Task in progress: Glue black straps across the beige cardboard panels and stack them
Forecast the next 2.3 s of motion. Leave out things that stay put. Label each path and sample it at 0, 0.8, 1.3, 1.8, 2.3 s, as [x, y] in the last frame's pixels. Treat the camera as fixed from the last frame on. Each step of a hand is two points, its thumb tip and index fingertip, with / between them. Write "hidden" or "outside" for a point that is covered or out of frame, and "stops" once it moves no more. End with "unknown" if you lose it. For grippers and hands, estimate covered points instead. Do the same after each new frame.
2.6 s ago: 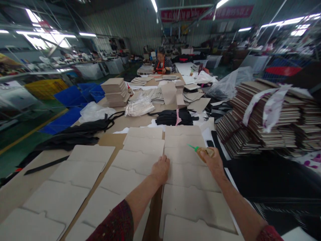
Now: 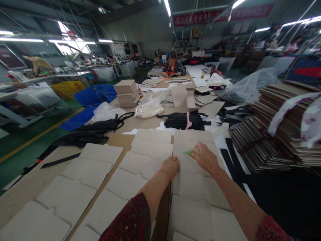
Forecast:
glue bottle with green nozzle: [194, 153] [192, 139] [188, 137] [189, 137] [219, 139]
left hand: [173, 169]/[178, 164] [178, 157]/[178, 154] [177, 158]/[177, 156] [177, 159]/[178, 154] [174, 158]/[178, 152]
right hand: [192, 152]/[195, 149] [191, 139]/[194, 136] [187, 138]/[189, 134] [188, 137]/[191, 134] [216, 139]/[220, 137]

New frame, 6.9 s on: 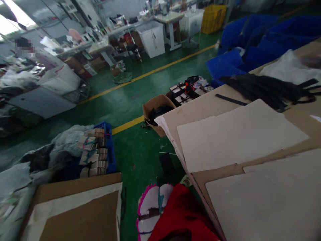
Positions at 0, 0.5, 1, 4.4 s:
beige cardboard panel with black strap and black backing: [167, 163] [167, 163] [167, 163] [155, 220]

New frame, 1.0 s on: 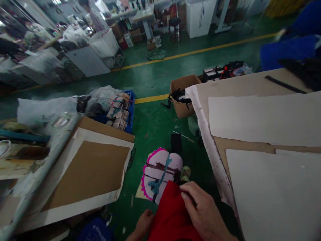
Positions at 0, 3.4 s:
right hand: [185, 195]/[179, 193] [185, 151]/[178, 145]

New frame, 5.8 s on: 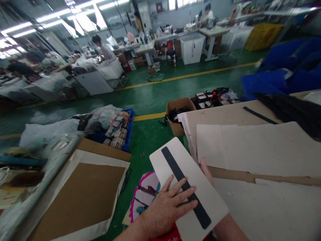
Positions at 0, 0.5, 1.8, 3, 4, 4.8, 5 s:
beige cardboard panel with black strap and black backing: [187, 188] [192, 171] [190, 165] [197, 183] [196, 187] [200, 186] [201, 187]
left hand: [182, 211]/[199, 205] [180, 215]/[196, 212] [174, 175]/[173, 169] [174, 179]/[176, 175] [169, 174]/[172, 175] [178, 181]/[177, 180] [178, 180]/[176, 180]

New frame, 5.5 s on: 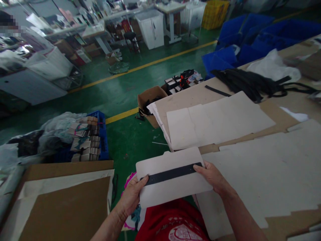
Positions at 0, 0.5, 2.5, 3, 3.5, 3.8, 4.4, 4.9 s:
beige cardboard panel with black strap and black backing: [174, 175] [173, 176] hidden [134, 110] [132, 104] [135, 102] [140, 99] [161, 99]
right hand: [193, 165]/[190, 164] [198, 160]/[192, 161] unknown

